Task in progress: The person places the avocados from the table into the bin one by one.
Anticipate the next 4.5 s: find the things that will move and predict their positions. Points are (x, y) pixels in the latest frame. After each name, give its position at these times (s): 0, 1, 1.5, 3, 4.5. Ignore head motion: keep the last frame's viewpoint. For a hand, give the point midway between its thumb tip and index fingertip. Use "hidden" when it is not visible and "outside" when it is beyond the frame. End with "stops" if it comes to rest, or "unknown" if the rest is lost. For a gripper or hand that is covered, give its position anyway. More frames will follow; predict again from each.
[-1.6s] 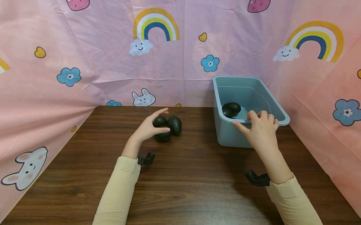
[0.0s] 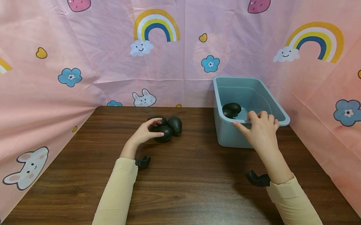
left hand: (157, 126) (159, 132) (160, 133) (160, 132) (161, 127)

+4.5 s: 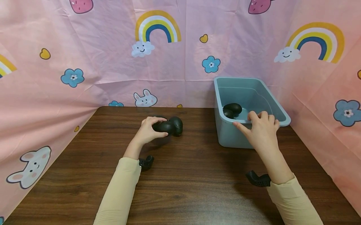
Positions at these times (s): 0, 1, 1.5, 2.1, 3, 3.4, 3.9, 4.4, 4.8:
dark green avocado: (164, 128) (165, 124) (166, 122) (168, 121) (176, 120) (181, 116) (189, 110) (199, 104) (208, 103)
left hand: (162, 127) (162, 123) (164, 120) (166, 119) (174, 117) (180, 114) (187, 108) (197, 101) (206, 100)

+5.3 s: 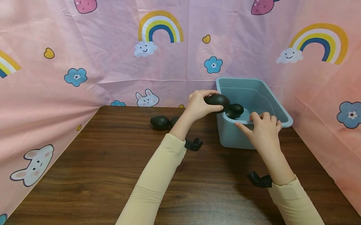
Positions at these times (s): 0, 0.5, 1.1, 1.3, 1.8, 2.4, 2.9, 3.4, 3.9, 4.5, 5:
dark green avocado: (217, 103) (223, 102) (231, 102) (234, 102) (236, 104) (239, 106) (241, 109) (241, 111) hidden hidden hidden
left hand: (215, 100) (221, 99) (229, 99) (231, 100) (234, 101) (238, 103) (239, 106) (238, 108) (238, 108) (236, 107) (230, 105)

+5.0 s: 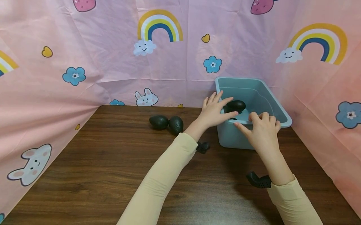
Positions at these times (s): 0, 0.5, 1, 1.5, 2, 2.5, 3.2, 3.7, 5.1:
left hand: (229, 105) (224, 106) (214, 108) (205, 109) unknown

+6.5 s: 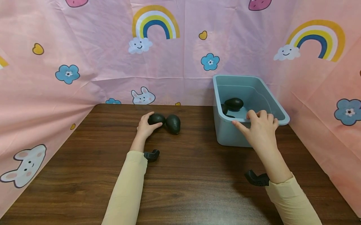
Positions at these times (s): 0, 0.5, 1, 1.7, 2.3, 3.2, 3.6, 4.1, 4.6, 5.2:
dark green avocado: (156, 120) (156, 120) (154, 120) (152, 118) (153, 115) (157, 111) (157, 109) (159, 107) (161, 106) (163, 104)
left hand: (152, 117) (151, 117) (150, 117) (148, 114) (150, 111) (153, 107) (154, 105) (156, 103) (157, 102) (160, 101)

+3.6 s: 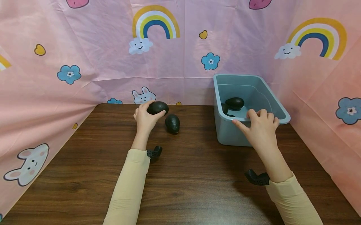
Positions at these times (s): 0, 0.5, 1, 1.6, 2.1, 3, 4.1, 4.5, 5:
dark green avocado: (157, 109) (159, 107) (161, 106) (163, 104) (166, 104) (176, 107) (187, 107) (193, 107) (204, 102)
left hand: (155, 105) (156, 103) (158, 102) (161, 101) (164, 101) (174, 104) (186, 103) (192, 103) (202, 98)

